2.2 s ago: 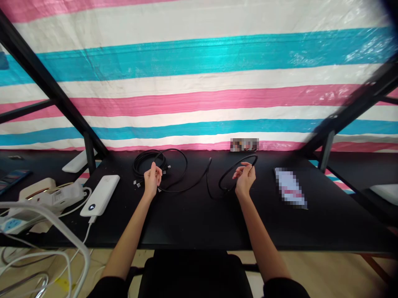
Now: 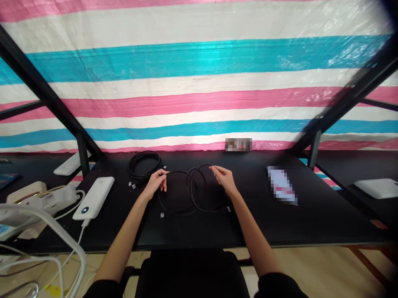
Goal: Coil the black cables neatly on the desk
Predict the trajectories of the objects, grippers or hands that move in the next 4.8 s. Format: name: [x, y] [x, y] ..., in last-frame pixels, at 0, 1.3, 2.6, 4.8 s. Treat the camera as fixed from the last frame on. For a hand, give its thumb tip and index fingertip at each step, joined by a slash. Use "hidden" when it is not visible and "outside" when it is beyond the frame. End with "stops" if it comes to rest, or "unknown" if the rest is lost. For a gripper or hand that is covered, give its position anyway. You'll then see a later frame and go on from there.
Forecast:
black cable with metal plugs: [194, 190] [202, 188] [204, 181] [227, 197]
left hand: [167, 177]/[170, 174] [169, 176]/[168, 176] [165, 169]/[170, 166] [84, 203]/[94, 207]
right hand: [212, 167]/[209, 168] [242, 159]/[238, 161] [239, 158]/[234, 163] [310, 235]/[294, 231]

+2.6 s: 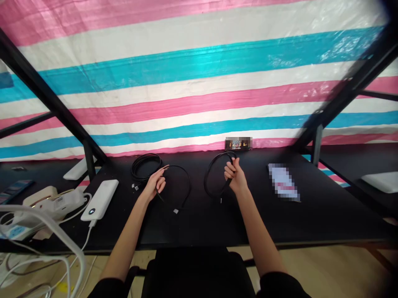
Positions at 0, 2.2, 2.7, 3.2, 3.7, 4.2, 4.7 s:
black cable with metal plugs: [203, 180] [222, 193] [229, 219] outside outside outside outside
left hand: [165, 170]/[170, 167] [89, 203]/[99, 206] unknown
right hand: [236, 157]/[232, 162] [306, 228]/[292, 226] outside/[394, 270] outside outside outside outside

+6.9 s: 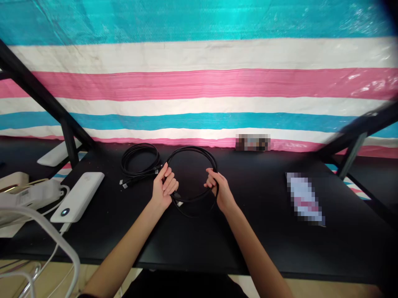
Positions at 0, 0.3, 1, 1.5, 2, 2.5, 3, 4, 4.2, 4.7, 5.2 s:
black cable with metal plugs: [192, 177] [188, 176] [194, 205] [197, 209] [197, 208] [190, 184] [194, 170] [197, 172] [198, 175] stops
left hand: [167, 164]/[165, 177] [161, 165]/[158, 180] [186, 176]/[186, 177] [186, 173]/[188, 184] [186, 174]/[188, 183] [165, 162]/[171, 168] [182, 171]/[178, 169] [186, 174]/[181, 164] [187, 175]/[184, 167] [180, 173]/[179, 165] [179, 173]/[178, 166]
right hand: [209, 169]/[207, 170] [207, 171]/[205, 171] [202, 177]/[200, 170] [204, 175]/[196, 175] [205, 174]/[196, 173] [202, 175]/[201, 180] [216, 167]/[212, 175] [214, 167]/[215, 162] [216, 166]/[217, 161] [212, 169]/[213, 163] [220, 165]/[216, 162]

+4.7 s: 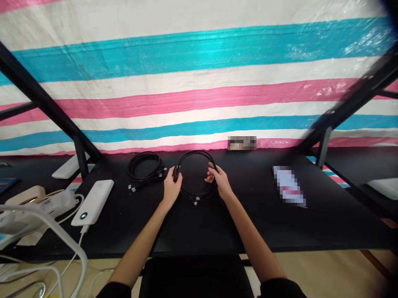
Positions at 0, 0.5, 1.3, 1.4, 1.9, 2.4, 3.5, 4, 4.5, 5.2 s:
black cable with metal plugs: [196, 175] [194, 176] [195, 175] [196, 177] [190, 179] [197, 188] [193, 198] [183, 177] [186, 174] [193, 164]
left hand: [181, 174]/[180, 167] [180, 174]/[179, 168] [181, 171]/[179, 169] [181, 171]/[180, 170] [177, 169]/[177, 170] [185, 173]/[186, 173] [179, 170]/[177, 181] [164, 165]/[160, 179] [172, 168]/[171, 176] [191, 178]/[189, 179]
right hand: [208, 168]/[209, 164] [214, 164]/[211, 162] [213, 163]/[210, 163] [213, 163]/[210, 166] [206, 167]/[202, 165] [207, 169]/[207, 164] [203, 170]/[197, 168] [195, 178]/[193, 178] [200, 173]/[200, 179] [205, 167]/[204, 177]

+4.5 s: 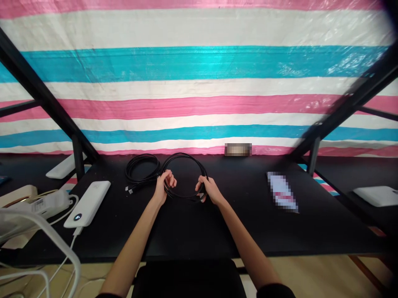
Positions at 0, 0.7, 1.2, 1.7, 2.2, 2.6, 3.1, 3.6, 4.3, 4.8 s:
black cable with metal plugs: [185, 176] [191, 167] [190, 168] [191, 171] [192, 172] [193, 173] [193, 170] [196, 171] stops
left hand: [171, 170]/[169, 178] [190, 181]/[187, 181] [183, 181]/[180, 177] [185, 178]/[179, 174] [186, 177]/[182, 178] [186, 177]/[180, 188] [189, 178]/[182, 188] [182, 176]/[177, 170] [192, 190]/[196, 183] [194, 189]/[194, 179]
right hand: [198, 176]/[198, 182] [204, 170]/[202, 180] [200, 174]/[198, 181] [201, 177]/[200, 174] [202, 177]/[204, 171] [203, 176]/[204, 171] [204, 176]/[205, 171] [204, 175]/[206, 170] [210, 174]/[210, 167] [209, 179]/[208, 170]

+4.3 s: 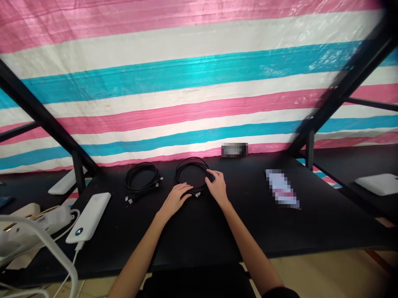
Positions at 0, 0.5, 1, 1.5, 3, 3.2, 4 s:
black cable with metal plugs: [192, 175] [194, 176] [193, 183] [197, 191] [193, 197] [193, 200] [194, 207]
left hand: [191, 195]/[194, 187] [193, 194]/[192, 184] [179, 187]/[178, 177] [178, 193]/[185, 180] [180, 184]/[181, 176] [182, 185]/[181, 177] [180, 188]/[182, 183]
right hand: [208, 177]/[207, 171] [207, 182]/[206, 173] [208, 183]/[210, 171] [207, 182]/[209, 172] [200, 181]/[199, 170] [200, 181]/[197, 172] [199, 183]/[196, 179]

